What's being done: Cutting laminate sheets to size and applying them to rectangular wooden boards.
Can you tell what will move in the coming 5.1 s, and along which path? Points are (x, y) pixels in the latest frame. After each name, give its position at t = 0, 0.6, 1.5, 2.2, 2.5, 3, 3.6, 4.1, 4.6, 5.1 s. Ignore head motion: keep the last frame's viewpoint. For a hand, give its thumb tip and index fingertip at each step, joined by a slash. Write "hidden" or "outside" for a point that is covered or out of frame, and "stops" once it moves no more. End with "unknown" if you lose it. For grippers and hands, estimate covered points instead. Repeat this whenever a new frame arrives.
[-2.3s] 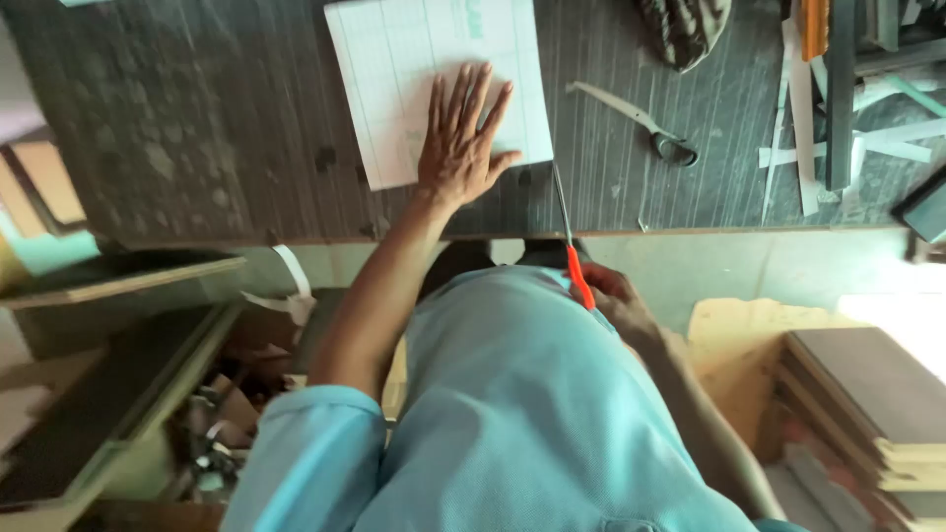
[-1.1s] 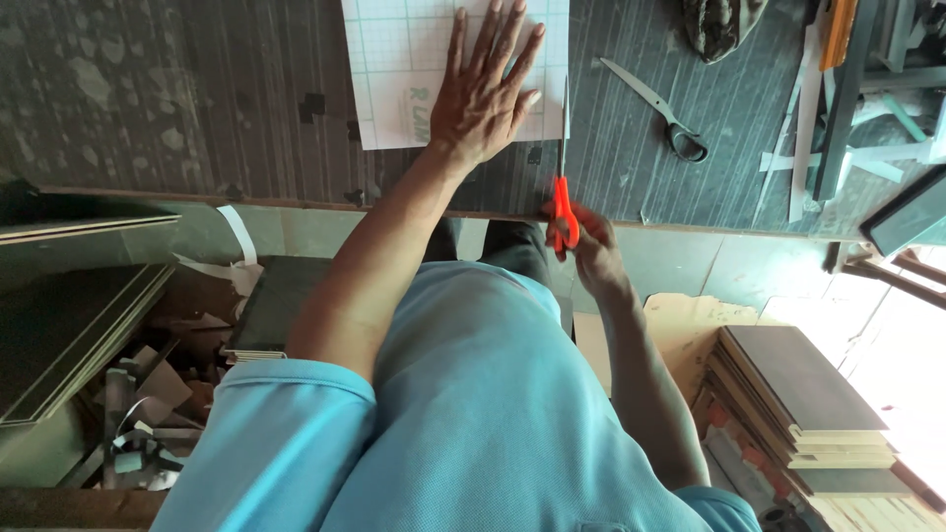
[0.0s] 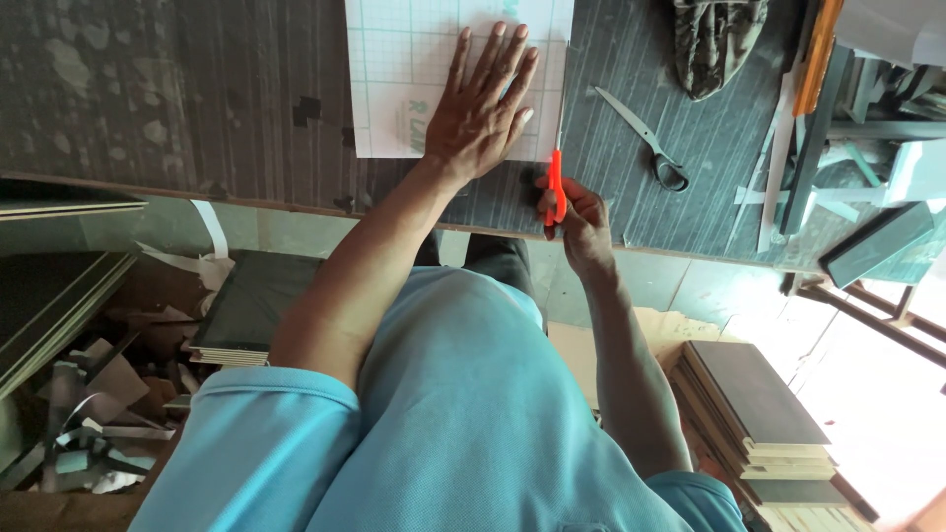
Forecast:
orange-handled scissors: (557, 155) (560, 135) (568, 89) (567, 87) (567, 84) (623, 101) (744, 207) stops
black-handled single scissor blade: (650, 143) (650, 143) (650, 143) (650, 143) (650, 143) (650, 143) (650, 143) (657, 187) (590, 190) (678, 233)
grid-backed laminate sheet: (455, 62) (458, 61) (456, 66) (457, 61) (457, 62) (453, 63) (424, 73) (445, 65) (442, 49) (423, 34)
left hand: (534, 110)/(535, 47) (539, 178)/(539, 65) (527, 176)/(534, 75) (510, 146)/(534, 88) (511, 146)/(534, 89) (519, 157)/(532, 86) (485, 189)/(517, 123) (520, 187)/(551, 142) (527, 150)/(532, 70) (510, 143)/(519, 44)
right hand: (552, 191)/(538, 186) (557, 170)/(544, 176) (565, 120)/(546, 126) (566, 124)/(543, 130) (562, 120)/(545, 129) (610, 152)/(604, 152) (637, 192)/(642, 176) (646, 196)/(652, 169) (584, 163)/(583, 148) (587, 186)/(569, 161)

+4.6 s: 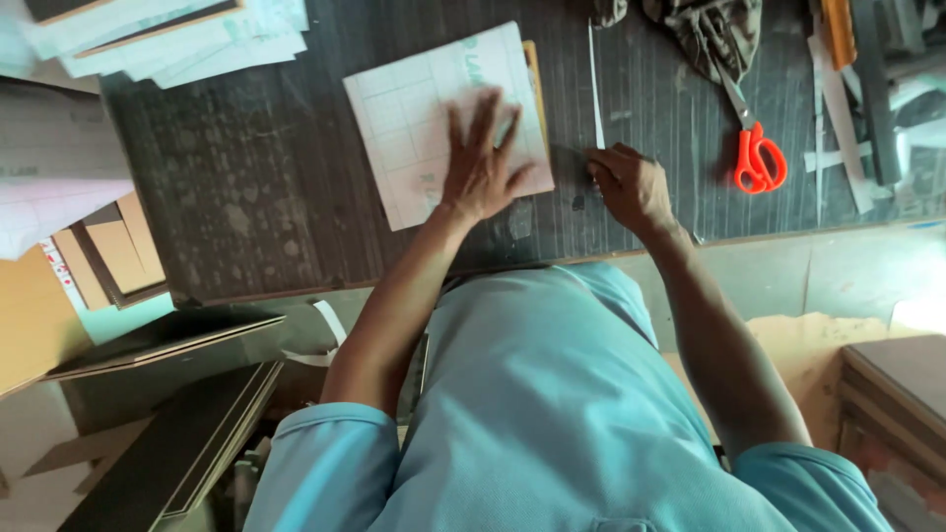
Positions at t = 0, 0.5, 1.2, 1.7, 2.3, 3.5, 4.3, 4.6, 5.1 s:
black-handled single scissor blade: (596, 180) (674, 183) (650, 187) (648, 184) (649, 184) (657, 202) (653, 164) (648, 96) (650, 95)
grid-backed laminate sheet: (449, 127) (432, 123) (428, 116) (426, 117) (430, 117) (439, 121) (457, 125) (458, 139) (467, 141)
left hand: (542, 174)/(523, 113) (528, 174)/(506, 99) (526, 183)/(497, 75) (529, 185)/(494, 73) (530, 185)/(496, 76) (539, 192)/(530, 181) (548, 207)/(545, 200) (543, 214)/(542, 211) (534, 116)/(531, 87)
right hand: (595, 166)/(589, 154) (601, 181)/(576, 167) (579, 192)/(563, 182) (581, 192)/(561, 182) (584, 191)/(560, 181) (571, 190)/(557, 175) (564, 130)/(563, 130) (562, 63)/(556, 51) (556, 53)/(563, 56)

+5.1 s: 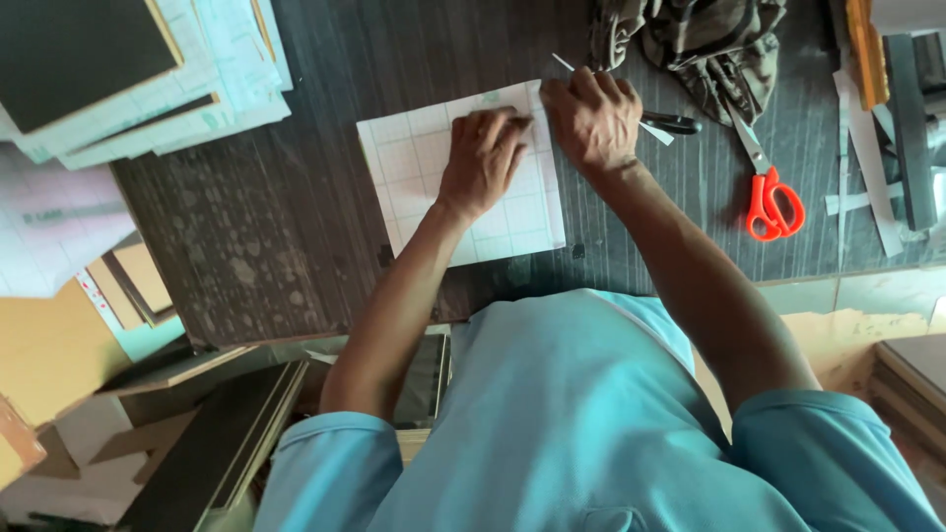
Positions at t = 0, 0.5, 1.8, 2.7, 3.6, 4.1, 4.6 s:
black-handled single scissor blade: (650, 120) (668, 237) (695, 203) stops
grid-backed laminate sheet: (464, 174) (467, 170) (436, 168) (451, 171) (377, 314) (481, 200) (513, 175)
left hand: (530, 147)/(525, 120) (536, 97)/(522, 98) (505, 88)/(496, 103) (500, 133)/(511, 78) (460, 293)/(453, 294) (537, 115)/(525, 113) (551, 105)/(544, 99)
right hand: (548, 86)/(555, 88) (577, 251)/(567, 239) (521, 220)/(520, 181) (540, 249)/(534, 216) (475, 302)/(513, 258) (558, 251)/(564, 257) (578, 235)/(578, 249)

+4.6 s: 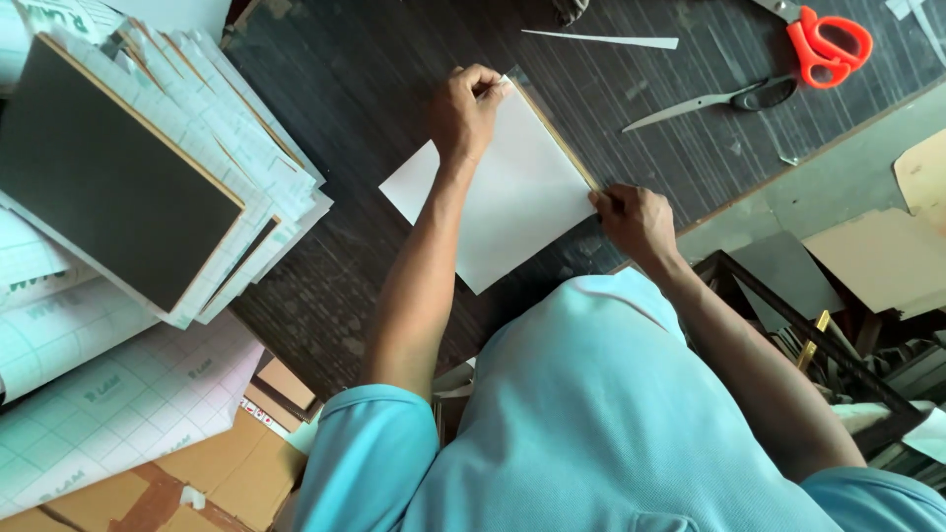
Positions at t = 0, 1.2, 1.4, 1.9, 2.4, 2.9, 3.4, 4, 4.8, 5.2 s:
grid-backed laminate sheet: (491, 183) (482, 180) (482, 179) (484, 176) (485, 184) (472, 195) (478, 299) (504, 222) (537, 160) (520, 208)
wooden board with green picture: (553, 130) (553, 130) (553, 130) (553, 130) (553, 130) (553, 130) (553, 130) (553, 130) (578, 103) (589, 131)
left hand: (508, 86)/(499, 85) (577, 199)/(581, 168) (574, 219)/(584, 173) (521, 123)/(526, 81) (518, 110)/(506, 67) (564, 212)/(583, 183) (425, 244)/(374, 222) (443, 229)/(435, 233) (444, 209)/(439, 214) (454, 252)/(452, 244)
right hand: (595, 194)/(603, 205) (589, 194)/(608, 222) (591, 193)/(608, 219) (594, 194)/(614, 220) (592, 195)/(619, 220) (581, 204)/(610, 215) (497, 465)/(469, 388) (657, 238)/(652, 213) (722, 274)/(739, 280) (632, 270)/(634, 284)

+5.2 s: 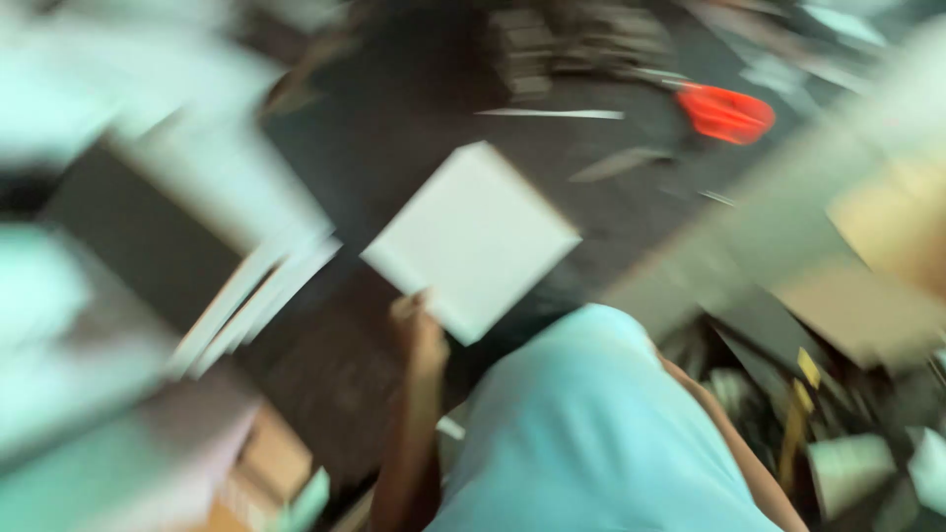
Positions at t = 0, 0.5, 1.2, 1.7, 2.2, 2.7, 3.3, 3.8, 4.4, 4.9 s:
grid-backed laminate sheet: (471, 242) (339, 293) (173, 205) stops
wooden board with green picture: (532, 189) (441, 145) (95, 201) stops
grid-backed laminate sheet: hidden hidden hidden hidden outside outside outside outside (452, 250) (386, 256)
left hand: (427, 301)/(426, 294) (359, 346)/(376, 349) (180, 323)/(160, 302) (442, 244)/(419, 212) (467, 228)/(414, 203) (529, 34)/outside outside outside (361, 278)/(360, 261) (315, 334)/(287, 321)
right hand: (602, 319)/(607, 334) (564, 298)/(571, 288) (707, 279)/(725, 265) (883, 62)/outside (894, 48)/outside outside outside outside (519, 199)/(494, 181) (445, 172)/(446, 165)

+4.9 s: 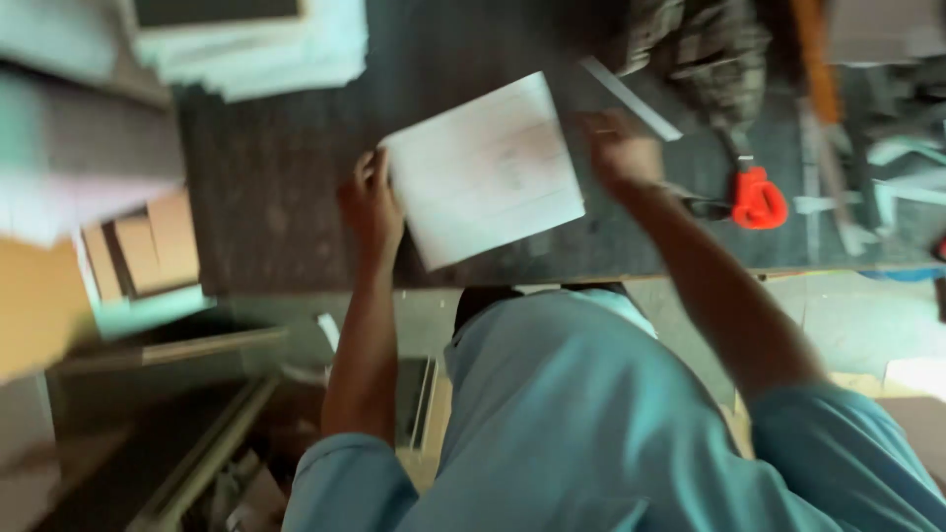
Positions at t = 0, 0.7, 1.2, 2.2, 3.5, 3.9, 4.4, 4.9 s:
black-handled single scissor blade: (695, 204) (702, 192) (577, 197) (604, 187) (614, 192) (619, 198) (614, 177) (588, 129)
grid-backed laminate sheet: (485, 170) (459, 178) (427, 188) (411, 201) (414, 202) (412, 202) (425, 191) (436, 187)
wooden board with green picture and gray back: hidden (558, 200) (433, 277) stops
left hand: (387, 184)/(382, 150) (537, 235)/(527, 178) (514, 233)/(490, 182) (513, 220)/(451, 165) (514, 221)/(467, 176) (516, 221)/(509, 218) (524, 209)/(520, 206) (533, 199)/(526, 192)
right hand: (598, 137)/(598, 134) (639, 167)/(638, 163) (587, 203)/(576, 181) (548, 216)/(532, 210) (553, 209)/(537, 204) (548, 212)/(534, 207) (540, 189)/(530, 181) (521, 137)/(514, 133)

